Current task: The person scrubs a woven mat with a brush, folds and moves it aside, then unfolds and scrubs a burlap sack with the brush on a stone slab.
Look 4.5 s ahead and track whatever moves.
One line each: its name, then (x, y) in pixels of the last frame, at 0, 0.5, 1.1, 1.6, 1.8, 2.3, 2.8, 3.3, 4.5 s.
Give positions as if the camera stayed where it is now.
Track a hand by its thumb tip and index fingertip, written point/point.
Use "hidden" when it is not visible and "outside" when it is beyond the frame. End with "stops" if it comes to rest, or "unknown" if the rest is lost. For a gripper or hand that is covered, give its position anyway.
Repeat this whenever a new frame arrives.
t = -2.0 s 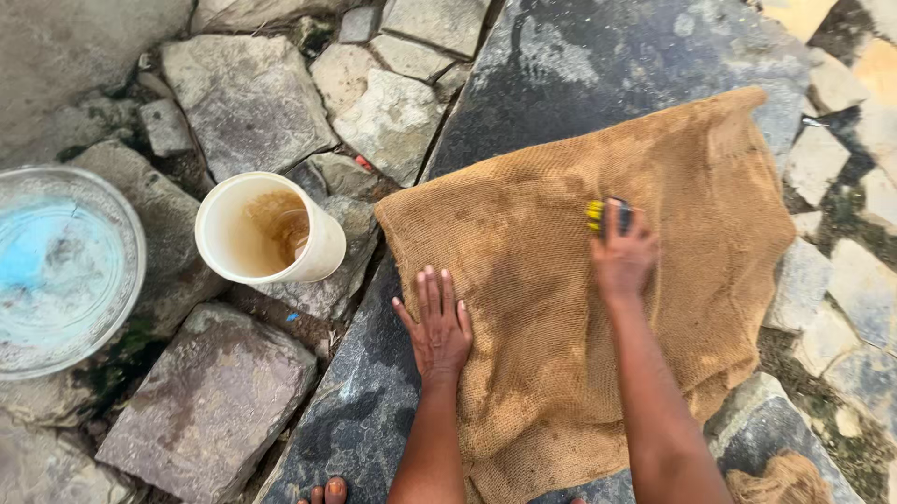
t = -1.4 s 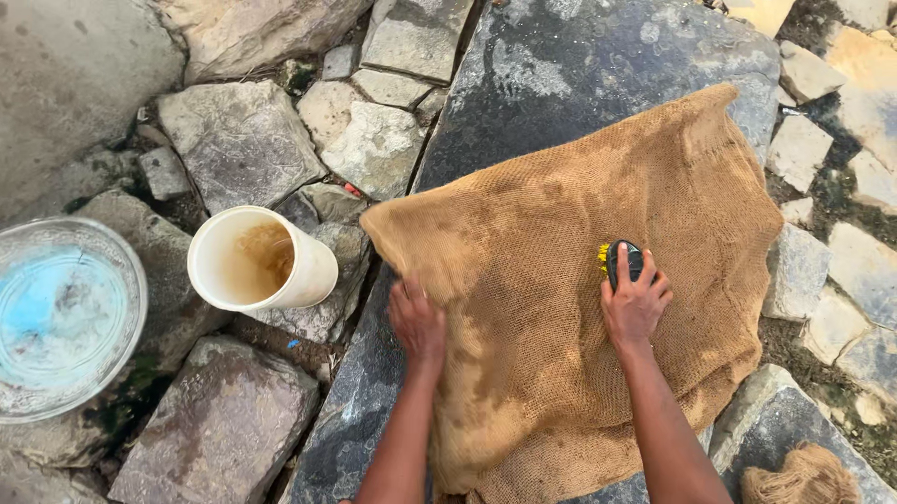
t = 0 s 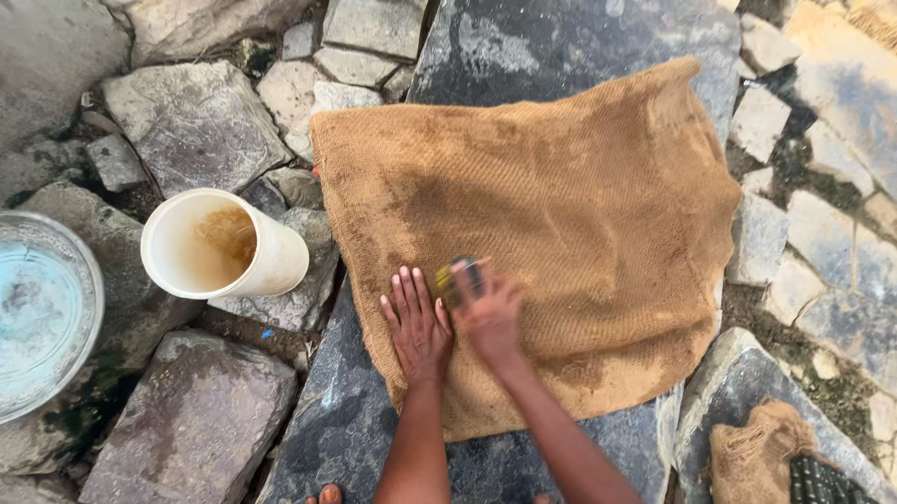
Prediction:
brown burlap sack: (526, 252) (526, 252) (526, 252) (534, 224) (518, 220) (525, 216) (525, 216) (525, 216) (540, 228)
black scrub brush with yellow bristles: (461, 280) (640, 253) (620, 267) (611, 209) (602, 205) (565, 256) (529, 299) (650, 299) (677, 318)
left hand: (438, 300)/(413, 269) (437, 298)/(414, 267) (543, 285)/(538, 252) (487, 187)/(486, 156) (483, 192)/(462, 166) (499, 266)/(494, 235) (498, 265)/(493, 233) (494, 266)/(490, 233) (496, 383)/(540, 356)
right hand: (461, 310)/(469, 268) (631, 273)/(640, 235) (602, 279)/(626, 250) (598, 223)/(616, 192) (586, 219)/(608, 187) (555, 277)/(566, 243) (517, 327)/(524, 281) (624, 313)/(657, 289) (649, 331)/(687, 300)

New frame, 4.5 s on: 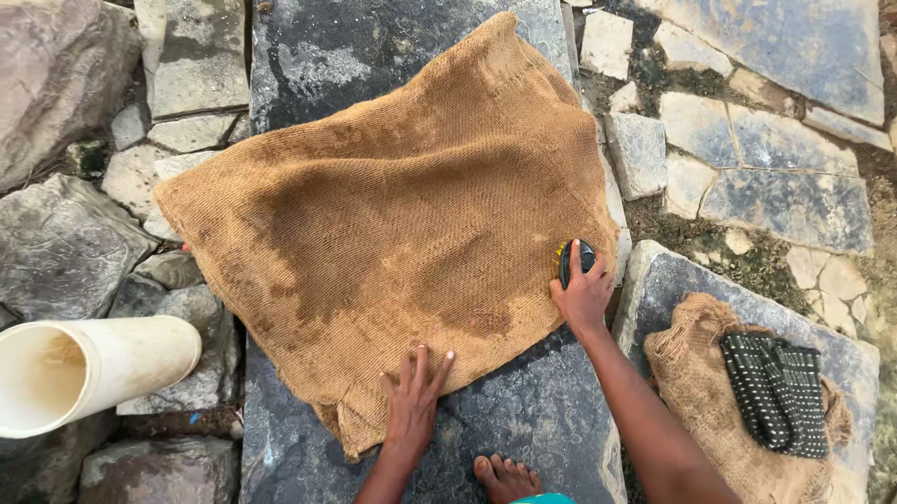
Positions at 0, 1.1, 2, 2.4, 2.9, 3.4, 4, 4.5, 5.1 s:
brown burlap sack: (397, 235) (379, 266) (363, 267) (363, 267) (363, 267) (363, 267) (373, 270) (374, 290) (373, 279)
black scrub brush with yellow bristles: (575, 262) (451, 318) (531, 247) (404, 289) (540, 206) (554, 186) (585, 228) (564, 266) (501, 178)
left hand: (418, 393)/(449, 352) (422, 329)/(401, 299) (417, 329)/(394, 298) (415, 335)/(394, 304) (415, 332)/(393, 301) (419, 334)/(397, 301) (503, 345)/(508, 322) (513, 341)/(503, 330) (515, 349)/(510, 308)
right hand: (556, 283)/(576, 241) (451, 348)/(439, 300) (523, 267)/(539, 236) (417, 313)/(426, 259) (521, 226)/(553, 198) (543, 208)/(552, 168) (569, 250)/(590, 211) (559, 290)/(571, 249) (506, 198)/(494, 167)

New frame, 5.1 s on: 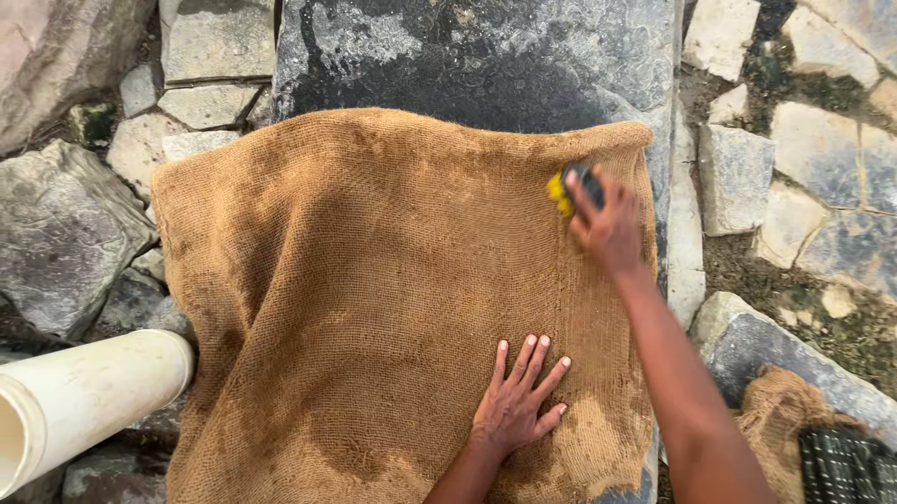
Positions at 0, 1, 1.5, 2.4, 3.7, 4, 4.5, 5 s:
brown burlap sack: (406, 315) (406, 315) (406, 315) (406, 315) outside (462, 196) (459, 203) (472, 199)
black scrub brush with yellow bristles: (576, 192) (570, 178) (417, 181) (553, 188) outside (699, 309) (652, 380) (559, 350)
left hand: (565, 409)/(565, 358) (384, 247)/(363, 211) (379, 251)/(358, 214) (233, 201)/(219, 137) outside (233, 379)/(249, 355) (296, 428)/(301, 394) (311, 391)/(276, 359)
right hand: (577, 216)/(569, 179) (548, 199)/(579, 150) (416, 208)/(408, 161) (538, 202)/(556, 119) outside (711, 331)/(737, 267) (676, 405)/(659, 338) (539, 352)/(558, 294)

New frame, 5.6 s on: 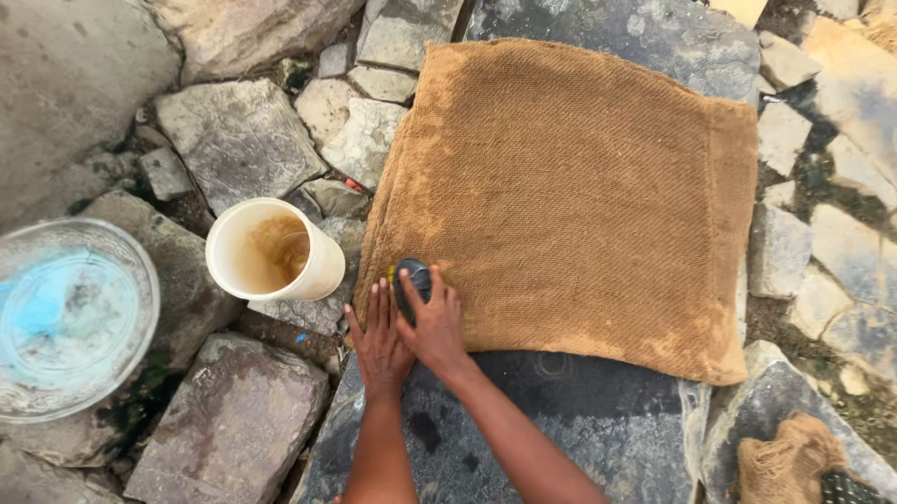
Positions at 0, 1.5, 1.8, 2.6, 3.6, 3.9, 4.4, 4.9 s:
black scrub brush with yellow bristles: (411, 287) (510, 268) (381, 288) (410, 229) (531, 216) (454, 187) (505, 185) (383, 166)
left hand: (417, 315)/(395, 281) (532, 293)/(511, 246) (404, 311)/(392, 267) (437, 251)/(416, 210) (529, 236)/(528, 197) (467, 216)/(462, 170) (515, 209)/(499, 174) (411, 183)/(383, 152)
right hand: (406, 315)/(407, 267) (576, 282)/(598, 263) (574, 282)/(596, 264) (574, 281)/(595, 262) (572, 283)/(591, 264) stops

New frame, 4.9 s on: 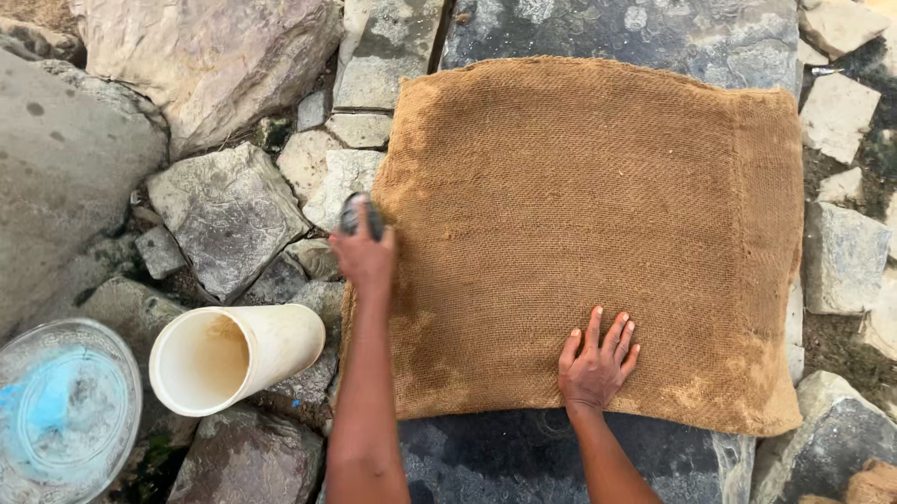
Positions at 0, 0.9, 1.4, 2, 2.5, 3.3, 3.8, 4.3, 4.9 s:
black scrub brush with yellow bristles: (362, 220) (361, 199) (519, 228) (480, 242) (434, 248) (423, 275) (589, 288) (429, 236) (558, 223)
left hand: (393, 233)/(359, 205) (390, 200)/(340, 196) (529, 250)/(524, 210) (503, 262)/(482, 231) (459, 263)/(430, 235) (455, 294)/(421, 261) (595, 316)/(595, 271) (459, 257)/(435, 216) (555, 247)/(574, 211)

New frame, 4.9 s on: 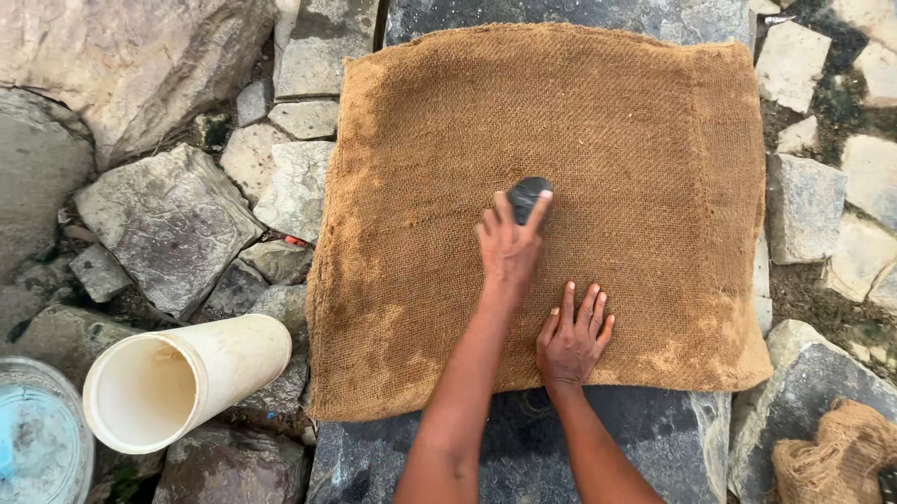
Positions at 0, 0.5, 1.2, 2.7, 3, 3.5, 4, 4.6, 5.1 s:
black scrub brush with yellow bristles: (527, 204) (371, 178) (449, 239) (323, 248) (516, 258) (381, 258) (493, 295) (495, 291) (608, 287)
left hand: (526, 229)/(542, 190) (400, 200)/(387, 158) (459, 267)/(458, 225) (364, 265)/(328, 237) (524, 286)/(523, 244) (414, 288)/(394, 242) (480, 307)/(450, 275) (445, 313)/(422, 283) (444, 318)/(424, 286)
right hand: (556, 309)/(572, 282) (556, 309)/(572, 282) (559, 309)/(575, 283) (558, 309)/(574, 282) (559, 308)/(575, 281) (559, 307)/(574, 280) (560, 305)/(576, 277) (458, 312)/(502, 275) (584, 320)/(591, 276)

